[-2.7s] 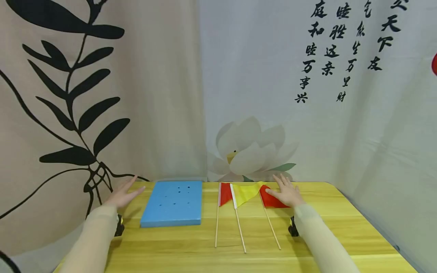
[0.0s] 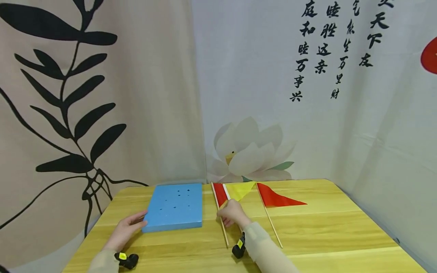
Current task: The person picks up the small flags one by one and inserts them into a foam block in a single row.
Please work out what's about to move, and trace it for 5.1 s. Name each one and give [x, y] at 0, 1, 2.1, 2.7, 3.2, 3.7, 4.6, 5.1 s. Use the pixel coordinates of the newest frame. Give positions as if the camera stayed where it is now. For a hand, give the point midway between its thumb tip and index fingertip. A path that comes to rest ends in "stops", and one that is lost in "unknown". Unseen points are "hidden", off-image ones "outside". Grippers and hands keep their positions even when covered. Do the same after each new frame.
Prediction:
red pennant flag on a stick: [220, 198] [220, 182] [208, 149] [195, 145] [185, 152] [181, 156] [178, 160] [180, 161]
right hand: [216, 216] [216, 195] [191, 172] [175, 168] [163, 174] [161, 178] [158, 183] [160, 184]

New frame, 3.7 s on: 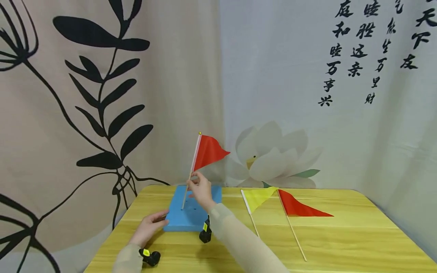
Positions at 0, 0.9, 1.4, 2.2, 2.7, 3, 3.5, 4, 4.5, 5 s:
right hand: [183, 178] [181, 183] [182, 185] [243, 190] [252, 212] [253, 216] [252, 224] [256, 226] [251, 221] [248, 216]

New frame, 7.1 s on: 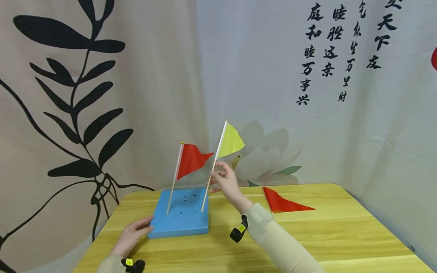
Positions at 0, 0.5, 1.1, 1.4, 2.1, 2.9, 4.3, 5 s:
yellow pennant flag on a stick: [227, 146] [211, 145] [203, 145] [201, 147] [197, 154] [195, 158] stops
right hand: [207, 169] [189, 171] [183, 171] [184, 173] [181, 179] [180, 184] [256, 190] [274, 211]

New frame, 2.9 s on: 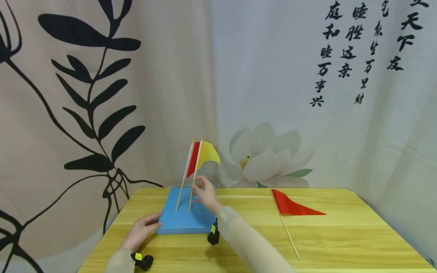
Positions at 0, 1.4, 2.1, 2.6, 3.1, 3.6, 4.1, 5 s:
red pennant flag on a stick: [284, 206] [284, 206] [284, 206] [290, 206] [290, 206] [289, 206] [289, 204] [285, 196]
right hand: [188, 183] [265, 193] [282, 215] [281, 223] [280, 227] [282, 226] [280, 221] [276, 209]

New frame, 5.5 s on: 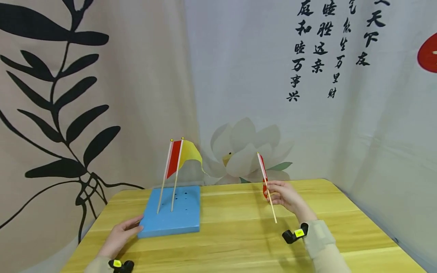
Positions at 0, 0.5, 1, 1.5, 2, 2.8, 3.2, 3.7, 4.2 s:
red pennant flag on a stick: [264, 172] [262, 152] [244, 152] [226, 148] [207, 145] [196, 155] [195, 157] stops
right hand: [261, 186] [256, 167] [231, 172] [211, 169] [192, 166] [183, 173] [183, 176] stops

